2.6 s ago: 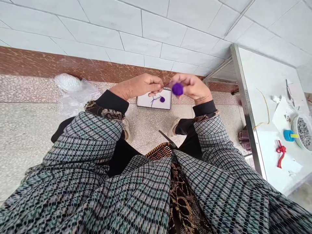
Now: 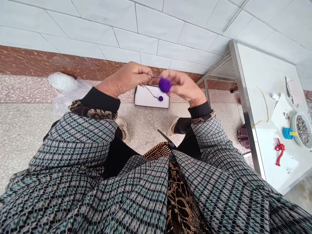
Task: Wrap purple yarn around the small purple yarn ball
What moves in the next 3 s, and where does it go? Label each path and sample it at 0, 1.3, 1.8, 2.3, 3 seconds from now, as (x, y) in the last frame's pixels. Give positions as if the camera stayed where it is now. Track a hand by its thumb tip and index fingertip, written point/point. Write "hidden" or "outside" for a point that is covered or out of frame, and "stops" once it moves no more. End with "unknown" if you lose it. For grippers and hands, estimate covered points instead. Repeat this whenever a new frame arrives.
purple yarn ball: (165, 85) (163, 101) (160, 94) (179, 71) (169, 67)
purple yarn strand: (153, 77) (155, 78) (158, 80) (161, 84) (165, 89)
left hand: (152, 81)/(150, 85) (155, 77)/(151, 84) (159, 85)/(156, 91) unknown
right hand: (163, 91)/(163, 77) (164, 99)/(163, 92) (161, 89)/(162, 80) (173, 78)/(171, 69) (166, 70)/(170, 65)

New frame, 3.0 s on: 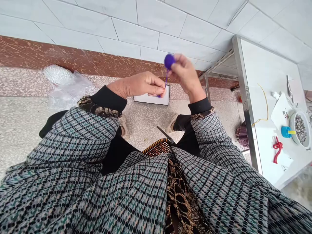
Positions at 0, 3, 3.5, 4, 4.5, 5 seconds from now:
purple yarn ball: (170, 62) (166, 73) (165, 74) (164, 75) (160, 89) (202, 44)
purple yarn strand: (165, 85) hidden (153, 69) (153, 72) (154, 75) (164, 84)
right hand: (167, 66)/(171, 61) (164, 79)/(163, 69) (165, 82)/(164, 69) (164, 81)/(165, 68) (161, 90)/(161, 78) (199, 47)/(197, 46)

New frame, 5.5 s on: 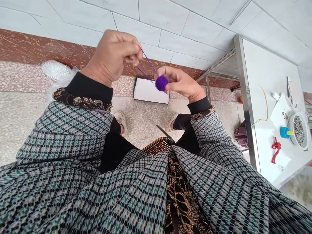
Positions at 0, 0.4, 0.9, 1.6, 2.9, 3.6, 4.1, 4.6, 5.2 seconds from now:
purple yarn ball: (161, 83) (161, 69) (163, 66) (164, 65) (162, 88) (162, 85) (169, 62) (180, 49) (203, 46)
purple yarn strand: (143, 53) (160, 92) (159, 79) (163, 78) (159, 80) (154, 70) (165, 85) (166, 82) (161, 72)
left hand: (149, 51)/(143, 62) (162, 81)/(159, 83) (155, 81)/(152, 86) (164, 77)/(169, 64) (157, 80)/(155, 86) (152, 73)/(152, 80) (160, 94)/(157, 99) (160, 88)/(157, 93) (157, 77)/(158, 82)
right hand: (161, 90)/(159, 78) (158, 71)/(162, 67) (159, 68)/(156, 61) (163, 63)/(165, 60) (159, 89)/(161, 81) (165, 86)/(163, 74) (166, 62)/(170, 61) (175, 56)/(176, 51) (205, 53)/(194, 45)

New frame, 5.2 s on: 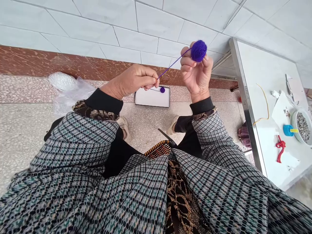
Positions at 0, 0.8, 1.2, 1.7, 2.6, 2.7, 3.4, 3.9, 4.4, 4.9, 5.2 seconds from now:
purple yarn ball: (198, 51) (224, 46) (216, 52) (176, 64) (163, 95) (166, 96) (183, 57) (170, 81) (174, 56) (184, 48) (163, 89)
purple yarn strand: (159, 77) (152, 75) (151, 77) (154, 80) (159, 87) (159, 86) (162, 77) (155, 76) (164, 85) (161, 84) (148, 72)
left hand: (156, 82)/(157, 86) (149, 76)/(146, 81) (151, 75)/(147, 83) unknown
right hand: (200, 57)/(190, 50) (226, 42)/(211, 34) (216, 59)/(209, 44) (178, 66)/(166, 61) (165, 99)/(161, 94) (166, 101)/(161, 97) (182, 50)/(180, 54) (168, 88)/(166, 77) (172, 58)/(173, 58) (180, 52)/(179, 52) (164, 92)/(161, 80)

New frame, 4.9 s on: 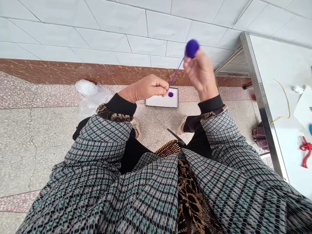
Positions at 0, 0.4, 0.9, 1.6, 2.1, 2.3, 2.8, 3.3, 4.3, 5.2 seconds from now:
purple yarn ball: (192, 48) (172, 89) (168, 96) (199, 47) (195, 47) (194, 47) (220, 37) (170, 72) (195, 56) (169, 93)
purple yarn strand: (170, 85) (157, 74) (163, 84) (166, 81) (161, 81) (167, 78) (164, 70) (176, 94) (168, 77) (166, 86)
left hand: (164, 91)/(160, 96) (155, 76)/(153, 81) (160, 84)/(158, 89) (163, 85)/(160, 91) (159, 82)/(158, 87) (166, 84)/(162, 90) (162, 72)/(160, 75) (165, 79)/(168, 74) (166, 79)/(167, 81) (163, 85)/(163, 90)
right hand: (188, 52)/(187, 53) (173, 92)/(170, 81) (169, 100)/(168, 88) (190, 52)/(188, 47) unknown

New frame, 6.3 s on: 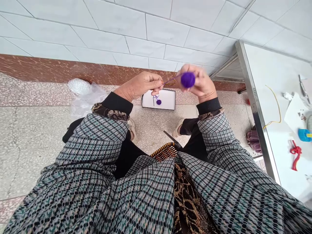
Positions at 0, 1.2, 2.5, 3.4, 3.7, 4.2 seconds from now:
purple yarn ball: (188, 79) (192, 61) (173, 71) (209, 48) (209, 50) (210, 52)
purple yarn strand: (164, 84) (172, 85) (171, 87) (163, 78) (170, 78) (169, 82)
left hand: (167, 85)/(161, 92) (169, 90)/(168, 93) (167, 92)/(166, 96) (165, 76)/(162, 82) (169, 80)/(168, 85) (165, 89)/(167, 91)
right hand: (187, 79)/(180, 71) (188, 61)/(190, 64) (169, 77)/(174, 71) (209, 49)/(201, 53) (210, 50)/(209, 54) (212, 52)/(215, 55)

